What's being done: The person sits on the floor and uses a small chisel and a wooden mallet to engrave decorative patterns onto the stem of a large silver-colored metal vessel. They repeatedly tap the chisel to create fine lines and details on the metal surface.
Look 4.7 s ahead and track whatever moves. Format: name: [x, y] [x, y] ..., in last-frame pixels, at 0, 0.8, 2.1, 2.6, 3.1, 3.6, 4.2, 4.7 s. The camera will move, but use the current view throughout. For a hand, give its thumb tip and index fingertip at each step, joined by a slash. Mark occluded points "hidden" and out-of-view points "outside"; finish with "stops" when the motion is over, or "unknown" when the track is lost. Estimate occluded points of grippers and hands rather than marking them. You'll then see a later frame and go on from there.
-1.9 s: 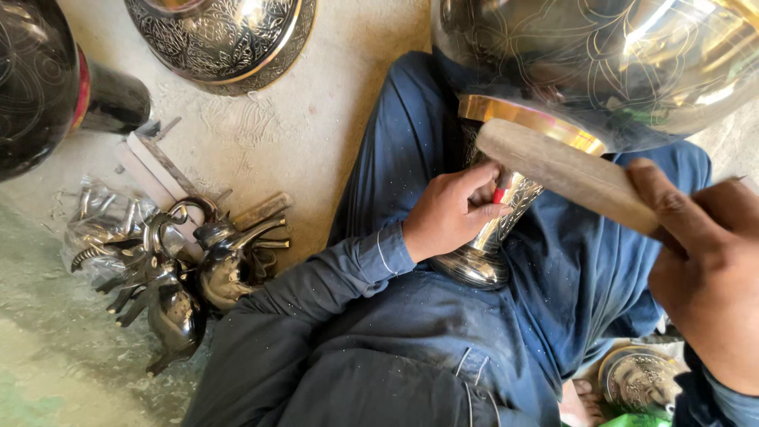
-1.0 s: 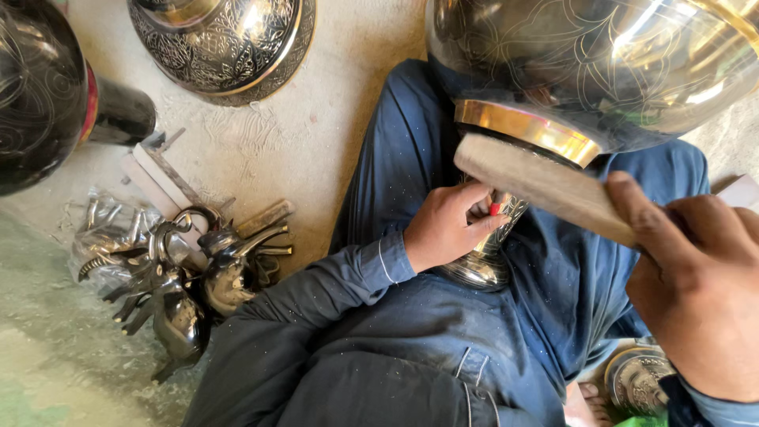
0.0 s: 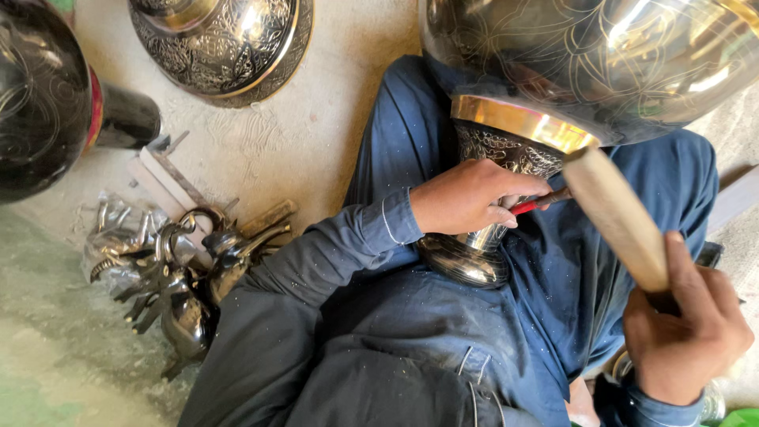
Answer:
wooden mallet stick: [636, 237] [676, 258] [593, 181] [599, 175] [634, 165] [638, 194] [644, 253] [674, 249]
small chisel with red grip: [528, 206] [535, 217] [494, 199] [491, 202] [491, 199] [509, 201] [533, 210] [535, 210]
left hand: [518, 226]/[553, 188] [515, 239]/[542, 219] [505, 213]/[492, 193] [504, 215]/[488, 199] [503, 213]/[490, 190] [510, 219]/[519, 176] [522, 232]/[562, 187] [520, 232]/[555, 192]
right hand: [644, 292]/[670, 250] [630, 289]/[664, 263] [670, 217]/[632, 160] [664, 233]/[629, 170] [666, 238]/[670, 162] [679, 248]/[694, 191] [630, 292]/[668, 255] [653, 283]/[682, 255]

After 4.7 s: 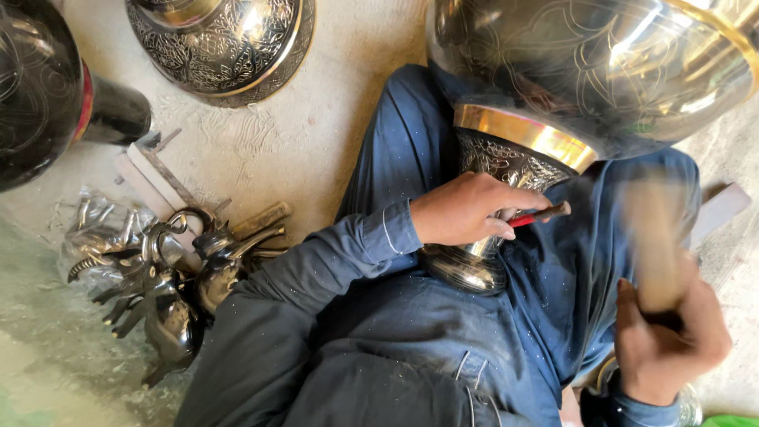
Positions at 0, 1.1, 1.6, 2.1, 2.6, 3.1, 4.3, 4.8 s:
wooden mallet stick: [657, 261] [558, 206] [630, 243] [652, 259] [645, 234] [602, 162] [651, 229] [662, 244]
small chisel with red grip: [528, 219] [464, 211] [543, 217] [539, 214] [509, 191] [484, 191] [542, 210] [534, 211]
left hand: [513, 241]/[548, 203] [483, 220]/[466, 204] [518, 239]/[566, 208] [518, 234]/[560, 206] [507, 213]/[525, 167] [496, 207]/[485, 178] [525, 233]/[570, 190] [516, 233]/[555, 194]
right hand: [636, 293]/[664, 267] [627, 248]/[583, 181] [617, 288]/[660, 253] [624, 295]/[668, 265] [635, 283]/[671, 238] [648, 212]/[639, 156] [643, 272]/[688, 234] [646, 292]/[692, 261]

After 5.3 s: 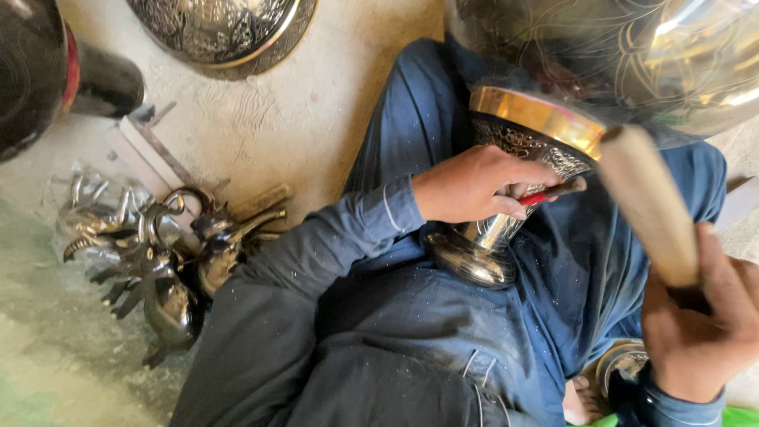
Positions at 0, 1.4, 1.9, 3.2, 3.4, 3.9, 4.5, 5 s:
wooden mallet stick: [661, 223] [584, 124] [630, 188] [649, 166] [632, 172] [613, 182] [624, 194] [649, 191]
small chisel with red grip: [540, 197] [491, 185] [546, 201] [500, 189] [495, 189] [512, 190] [519, 195] [516, 197]
left hand: [528, 221]/[565, 177] [504, 207]/[492, 188] [531, 222]/[569, 178] [512, 204]/[504, 182] [511, 201]/[498, 176] [520, 207]/[516, 181] [521, 213]/[526, 181] [516, 216]/[523, 183]
right hand: [659, 279]/[695, 244] [638, 169]/[621, 107] [665, 234]/[683, 180] [692, 224]/[699, 169] [694, 233]/[686, 174] [692, 231]/[670, 180] [685, 240]/[681, 191] [689, 259]/[687, 207]

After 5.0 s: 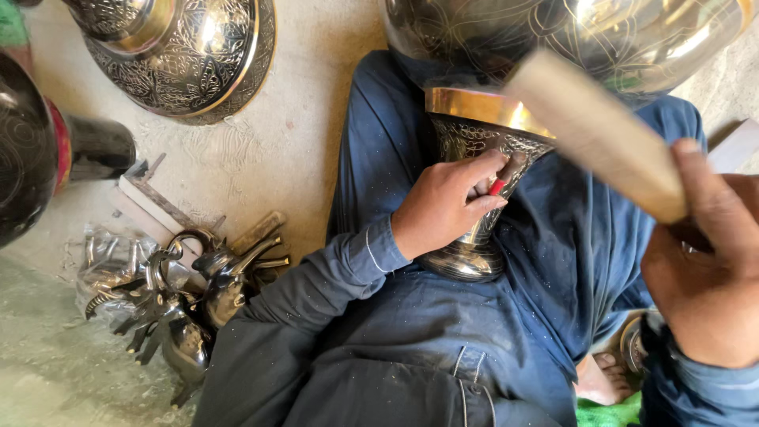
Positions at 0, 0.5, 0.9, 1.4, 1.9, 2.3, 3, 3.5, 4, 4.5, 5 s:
wooden mallet stick: [625, 158] [639, 186] [687, 208] [589, 160] [549, 169] [629, 166] [670, 162] [652, 171] [630, 179] [687, 174] [628, 148]
small chisel with red grip: [498, 185] [520, 192] [533, 197] [464, 185] [466, 185] [514, 181] [503, 162] [523, 163] [526, 172] [524, 175] [500, 157]
left hand: [502, 204]/[502, 170] [515, 211]/[538, 165] [514, 217]/[538, 189] [482, 193]/[464, 166] [485, 194]/[466, 181] [511, 202]/[523, 156] [508, 179]/[511, 125] [514, 183]/[538, 133] [514, 195]/[546, 148] [511, 199]/[540, 154] [507, 176]/[506, 134]
right hand: [679, 219]/[664, 168] [666, 245]/[694, 203] [629, 254]/[676, 215] [650, 208]/[641, 158] [639, 213]/[569, 147] [696, 233]/[699, 182] [657, 219]/[695, 175] [685, 222]/[715, 177] [664, 233]/[681, 189] [647, 229]/[679, 180] [663, 201]/[672, 149]

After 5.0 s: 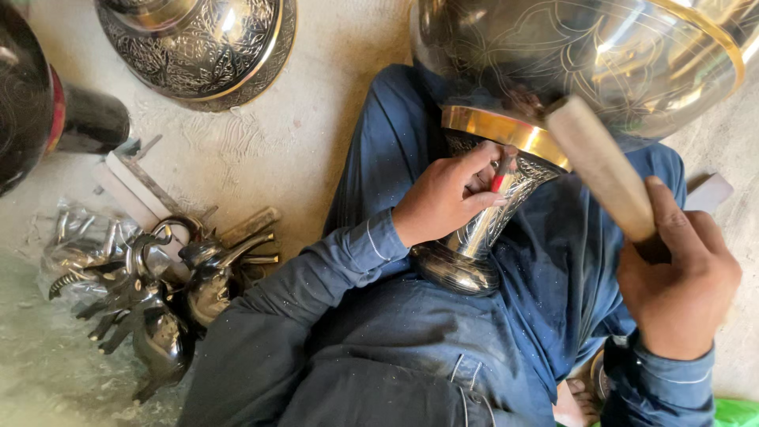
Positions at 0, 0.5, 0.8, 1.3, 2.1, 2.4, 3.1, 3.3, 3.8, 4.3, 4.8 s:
wooden mallet stick: [615, 186] [591, 172] [595, 158] [612, 151] [583, 180] [552, 190] [650, 239] [639, 234] [617, 219] [637, 199] [659, 183]
small chisel with red grip: [499, 180] [496, 183] [497, 183] [504, 187] [472, 198] [463, 196] [525, 216] [525, 215] [478, 193] [512, 203] [516, 202]
left hand: [504, 199]/[507, 160] [501, 202]/[502, 157] [503, 202]/[501, 163] [506, 205]/[509, 157] [489, 209]/[476, 189] [480, 209]/[465, 194] [508, 238]/[552, 200] [506, 236]/[545, 202] [485, 214]/[488, 178] [509, 224]/[526, 176] [515, 225]/[527, 176]
right hand: [642, 238]/[655, 191] [666, 221]/[651, 157] [663, 203]/[649, 151] [661, 225]/[645, 160] [649, 221]/[631, 175] [634, 243]/[591, 183] [633, 289]/[675, 254] [645, 293]/[669, 255] [625, 271]/[654, 228] [653, 256]/[669, 210] [677, 234]/[680, 196]

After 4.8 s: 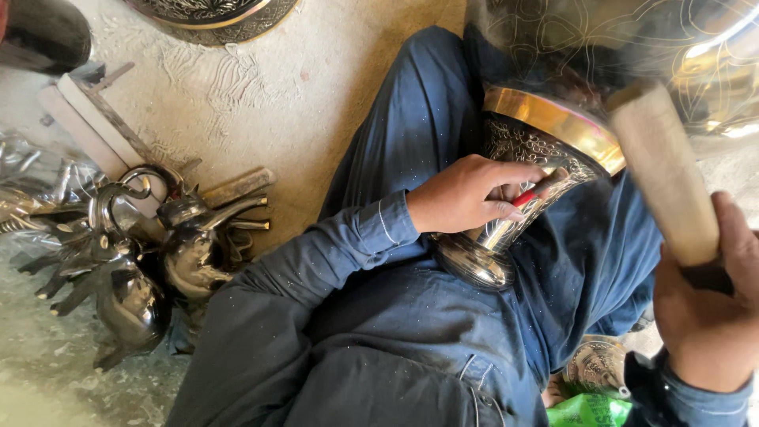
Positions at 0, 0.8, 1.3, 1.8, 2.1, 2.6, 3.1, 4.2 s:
wooden mallet stick: [674, 196] [540, 183] [605, 165] [642, 263] [641, 311] [593, 336] [642, 309] [577, 151]
small chisel with red grip: [529, 196] [456, 202] [486, 192] [536, 219] [543, 239] [526, 268] [527, 208] [476, 193]
left hand: [524, 219]/[545, 171] [475, 210]/[473, 198] [498, 217]/[482, 200] [515, 240]/[535, 227] [510, 251]/[534, 247] [497, 257]/[515, 271] [517, 228]/[564, 204] [492, 214]/[476, 195]
right hand: [677, 246]/[694, 212] [541, 195]/[508, 139] [685, 217]/[651, 170] [671, 316]/[688, 282] [622, 322]/[647, 317] [610, 323]/[651, 331] [608, 301]/[658, 308] [647, 207]/[596, 136]

